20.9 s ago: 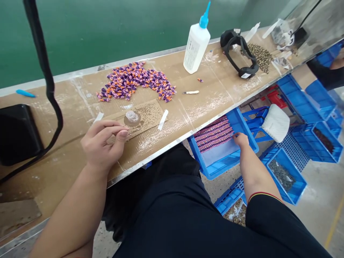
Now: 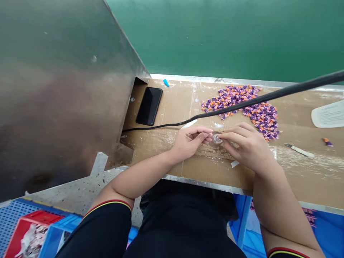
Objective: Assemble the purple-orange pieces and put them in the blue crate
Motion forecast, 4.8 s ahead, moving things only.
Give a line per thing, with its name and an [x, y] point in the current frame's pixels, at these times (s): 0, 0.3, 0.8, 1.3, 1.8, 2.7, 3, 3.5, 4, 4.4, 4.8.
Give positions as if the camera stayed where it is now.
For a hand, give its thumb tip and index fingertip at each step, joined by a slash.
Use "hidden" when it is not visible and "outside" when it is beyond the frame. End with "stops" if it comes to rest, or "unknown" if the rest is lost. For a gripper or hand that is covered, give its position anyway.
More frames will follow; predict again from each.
left hand: [212, 133]/[214, 133] [210, 132]/[211, 129] [213, 130]/[211, 128] [213, 133]/[212, 133] [216, 137]/[215, 137] [213, 144]/[220, 138] [214, 146]/[219, 136] [209, 148]/[221, 135] [207, 144]/[220, 134] [207, 148]/[221, 135] [207, 149]/[221, 135]
right hand: [222, 137]/[217, 139] [221, 138]/[218, 140] [223, 136]/[221, 132] [214, 138]/[213, 137] [215, 139]/[212, 138] [215, 142]/[215, 140] [216, 142]/[218, 138] [213, 144]/[213, 141] [214, 142]/[213, 141] [214, 143]/[213, 141] [214, 144]/[213, 140]

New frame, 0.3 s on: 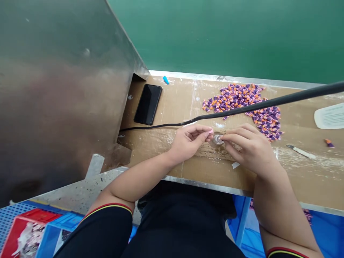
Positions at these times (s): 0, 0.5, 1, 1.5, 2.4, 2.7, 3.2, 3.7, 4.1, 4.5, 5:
purple-orange piece: [219, 138] [223, 136] [218, 136] [219, 136] [222, 137] [223, 137] [219, 139] [217, 138] [218, 139] [218, 139] [228, 134]
small pink piece: [211, 133] [210, 129] [213, 133] [215, 135] [219, 136] [220, 136] [217, 137] [216, 137] [216, 137] [216, 137] [224, 132]
left hand: [213, 132]/[214, 129] [216, 131]/[213, 128] [217, 134]/[214, 134] [219, 138]/[218, 138] [216, 146]/[224, 140] [216, 148]/[223, 137] [211, 149]/[225, 136] [209, 145]/[224, 135] [209, 149]/[225, 137] [208, 150]/[225, 136] [209, 147]/[218, 127]
right hand: [223, 139]/[220, 141] [226, 137]/[224, 133] [217, 139]/[216, 138] [217, 140]/[215, 139] [218, 143]/[218, 141] [219, 143]/[222, 140] [215, 145]/[216, 143] [217, 143]/[216, 142] [216, 144]/[215, 142] [216, 145]/[216, 141] [225, 137]/[223, 135]

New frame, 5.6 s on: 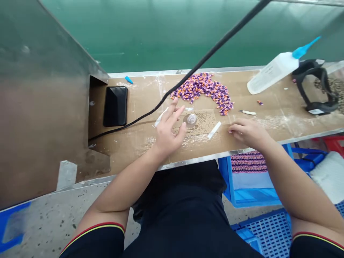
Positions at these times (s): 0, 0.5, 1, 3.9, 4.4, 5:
purple-orange piece: [231, 122] [251, 130] [276, 169] hidden hidden hidden
small pink piece: [229, 122] [249, 129] hidden hidden hidden hidden
purple-orange piece: hidden hidden hidden [225, 104] [221, 113] [192, 117]
right hand: [233, 130]/[229, 130] [252, 132]/[251, 130] [271, 166]/[273, 168] [222, 103]/[219, 104] [220, 112]/[217, 113] [193, 117]/[191, 119]

